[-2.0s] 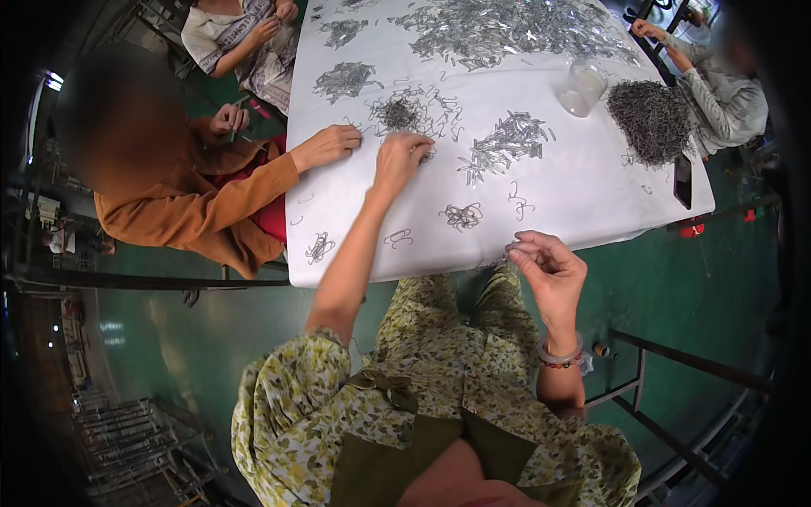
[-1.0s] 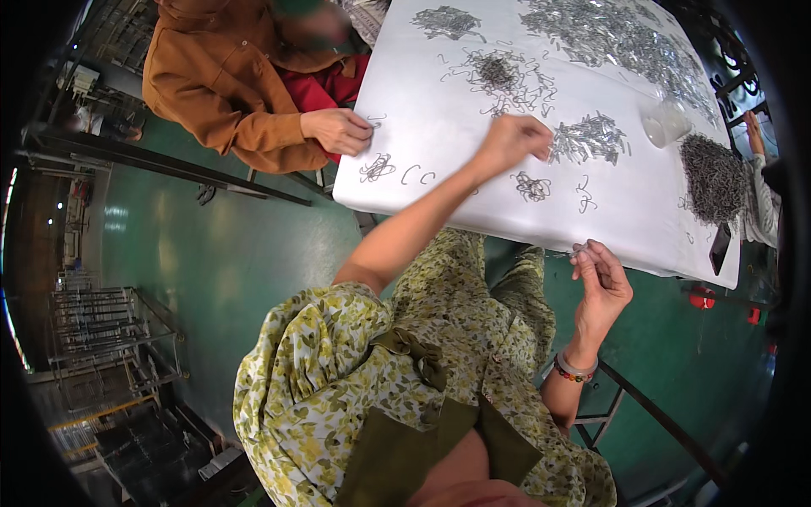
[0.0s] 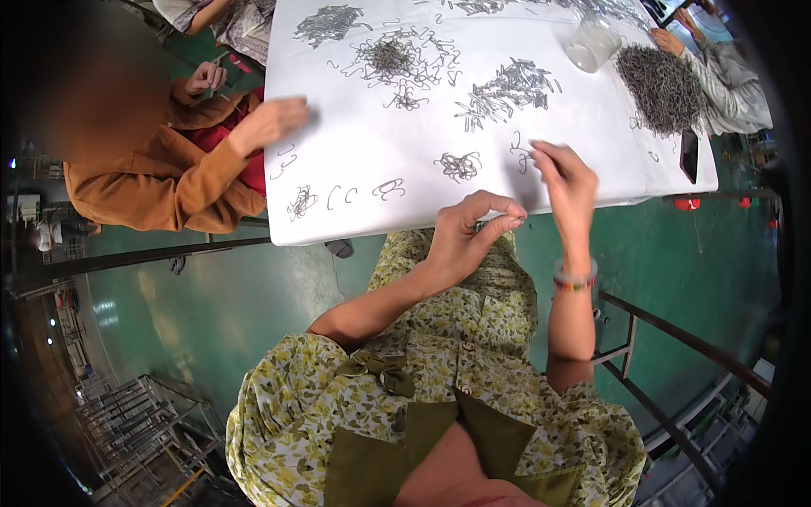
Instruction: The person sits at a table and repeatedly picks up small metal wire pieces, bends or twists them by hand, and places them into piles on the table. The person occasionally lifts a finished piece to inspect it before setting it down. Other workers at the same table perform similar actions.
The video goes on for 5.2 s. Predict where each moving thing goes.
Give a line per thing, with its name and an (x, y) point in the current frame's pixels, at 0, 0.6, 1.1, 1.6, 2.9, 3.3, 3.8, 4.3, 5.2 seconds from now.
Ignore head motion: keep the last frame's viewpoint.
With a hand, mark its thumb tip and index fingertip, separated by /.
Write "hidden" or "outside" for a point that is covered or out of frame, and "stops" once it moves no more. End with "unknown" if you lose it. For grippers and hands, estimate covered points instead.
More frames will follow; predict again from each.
chain of linked metal hooks and clips: (521, 223) (523, 217) (520, 197) (514, 220) (501, 239) (501, 238) (510, 240) (505, 234) (478, 257)
left hand: (513, 221)/(514, 215) (514, 223)/(513, 215) (512, 202)/(515, 194) (501, 225)/(502, 211) (283, 190)/(281, 188) (286, 167)/(285, 166) (286, 129)/(284, 127) (290, 165)/(278, 152) (376, 144)/(376, 141)
right hand: (538, 155)/(535, 145) (514, 119)/(516, 114) (530, 203)/(531, 188) (532, 211)/(533, 199) (539, 227)/(542, 218) (543, 229)/(546, 221) (552, 230)/(556, 222) (544, 232)/(548, 220) (493, 257)/(495, 245)

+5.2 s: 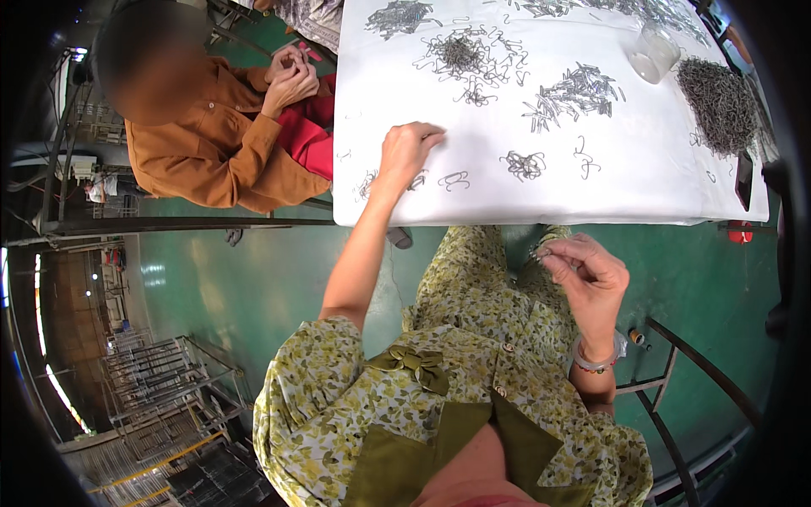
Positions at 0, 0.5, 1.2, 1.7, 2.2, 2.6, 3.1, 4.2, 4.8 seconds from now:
chain of linked metal hooks and clips: (532, 257) (528, 263) (592, 228) (584, 229) (584, 251) (569, 255) (595, 232) (568, 224) (566, 230)
left hand: (440, 137)/(440, 133) (488, 98)/(485, 96) (581, 235)/(580, 228) (578, 223)/(579, 217) (574, 239)/(576, 233) (575, 238)/(579, 233) (586, 236)/(588, 227) (455, 92)/(453, 89) (491, 96)/(493, 97)
right hand: (547, 258)/(551, 246) (549, 265)/(550, 251) (587, 238)/(596, 221) (589, 234)/(599, 218) (580, 104)/(584, 98) (597, 108)/(597, 95) (624, 211)/(621, 196) (588, 226)/(592, 216) (575, 229)/(581, 213)

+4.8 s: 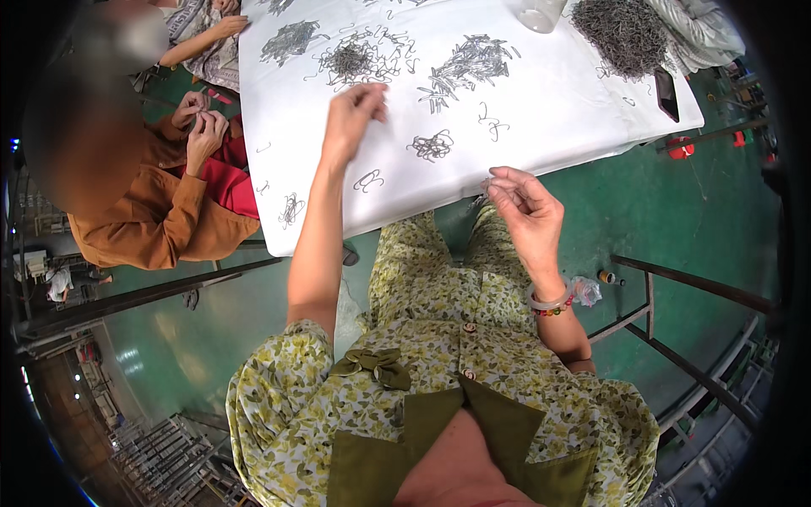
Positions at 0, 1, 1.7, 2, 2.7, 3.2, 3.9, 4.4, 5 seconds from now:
chain of linked metal hooks and clips: (484, 193) (498, 183) (491, 194) (492, 195) (514, 170) (491, 188) (489, 193) (487, 200) (500, 173)
left hand: (381, 91)/(385, 91) (495, 183)/(495, 179) (483, 185)/(485, 179) (488, 187)/(490, 182) (505, 177)/(505, 168) (375, 103)/(375, 99) (355, 87)/(353, 84) (354, 93)/(352, 96) (494, 182)/(494, 171)
right hand: (493, 189)/(493, 172) (533, 88)/(525, 78) (509, 80)/(503, 77) (502, 81)/(507, 75) (518, 174)/(521, 162) (507, 181)/(513, 172) (502, 183)/(505, 173) (507, 189)/(508, 176) (507, 182)/(506, 169)

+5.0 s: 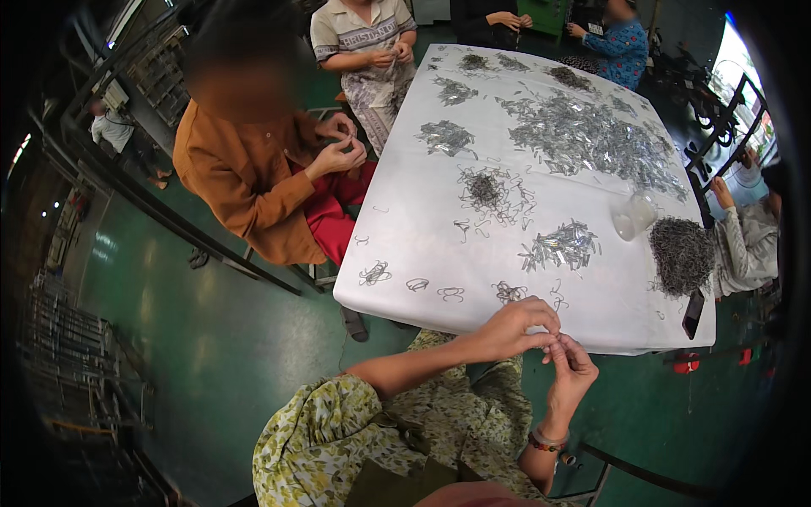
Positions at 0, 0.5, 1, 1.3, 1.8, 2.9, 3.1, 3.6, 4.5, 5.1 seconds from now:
chain of linked metal hooks and clips: (555, 336) (553, 337) (550, 346) (555, 347) (561, 338) (528, 354) (526, 356) (530, 357) (573, 343) (566, 343)
left hand: (551, 341)/(553, 333) (548, 341)/(548, 331) (545, 342)/(550, 338) (550, 350)/(551, 345) (554, 340)/(557, 332) (458, 240)/(458, 238) (469, 232)/(470, 228) (537, 300)/(536, 295) (567, 349)/(565, 341) (563, 352)/(562, 344)
right hand: (554, 344)/(558, 335) (554, 341)/(560, 332) (593, 286)/(594, 280) (578, 276)/(579, 272) (572, 344)/(578, 338) (545, 352)/(551, 347) (545, 352)/(550, 345) (548, 353)/(551, 346) (577, 349)/(584, 337) (618, 345)/(630, 329)

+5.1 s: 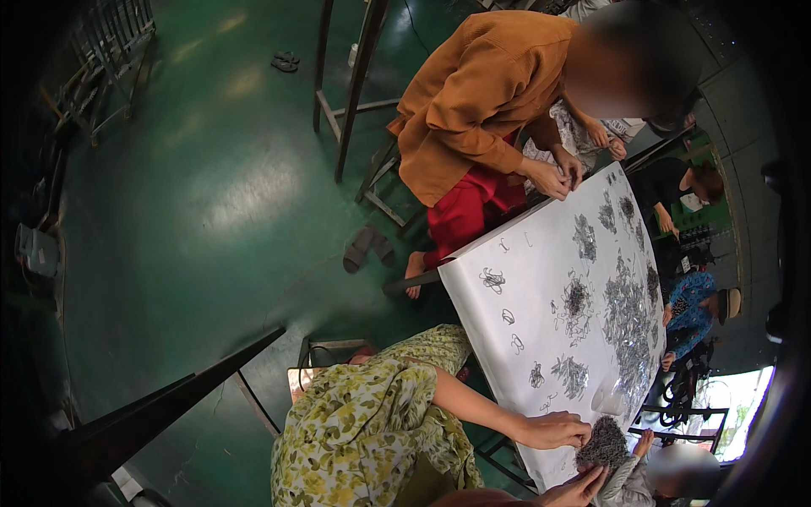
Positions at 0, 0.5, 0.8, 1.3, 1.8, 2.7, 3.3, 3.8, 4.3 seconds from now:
chain of linked metal hooks and clips: (583, 444) (576, 447) (568, 448) (562, 435) (559, 426) (565, 439) (566, 437) (565, 444) (562, 448)
left hand: (579, 448)/(579, 442) (571, 450)/(571, 444) (567, 448)/(567, 445) (561, 435)/(561, 433) (559, 426)/(559, 424) (562, 441)/(562, 438) (562, 441)/(562, 437) (561, 449)/(561, 445) (558, 452)/(558, 449)
right hand: (597, 464)/(605, 460) (600, 470)/(606, 465) (593, 471)/(597, 469) (586, 479)/(599, 480) (585, 455)/(591, 452) (569, 403)/(579, 400) (568, 388)/(571, 392) (573, 393)/(576, 396) (587, 390)/(585, 391)

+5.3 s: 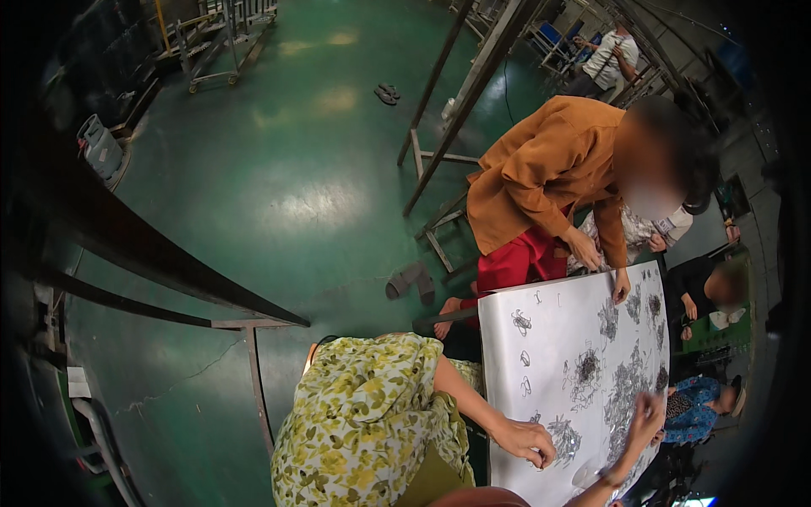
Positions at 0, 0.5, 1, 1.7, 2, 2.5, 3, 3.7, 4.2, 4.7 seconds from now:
chain of linked metal hooks and clips: (540, 464) (534, 466) (529, 462) (524, 458) (545, 473) (526, 458) (537, 477) (533, 482) (545, 490) (552, 503)
left hand: (536, 468)/(538, 464) (530, 471)/(529, 468) (541, 470)/(543, 469) (547, 470)/(550, 469) (541, 470)/(543, 472) (559, 380)/(560, 379) (562, 383)/(560, 380) (561, 479)/(561, 480) (543, 488)/(547, 487) outside
right hand: (640, 397)/(643, 400) (663, 317)/(674, 306) (551, 490)/(562, 482) (552, 478)/(557, 472) (551, 479)/(553, 477) (536, 475)/(545, 473) (545, 490)/(553, 487) (542, 489)/(550, 487) (540, 494)/(546, 494) outside

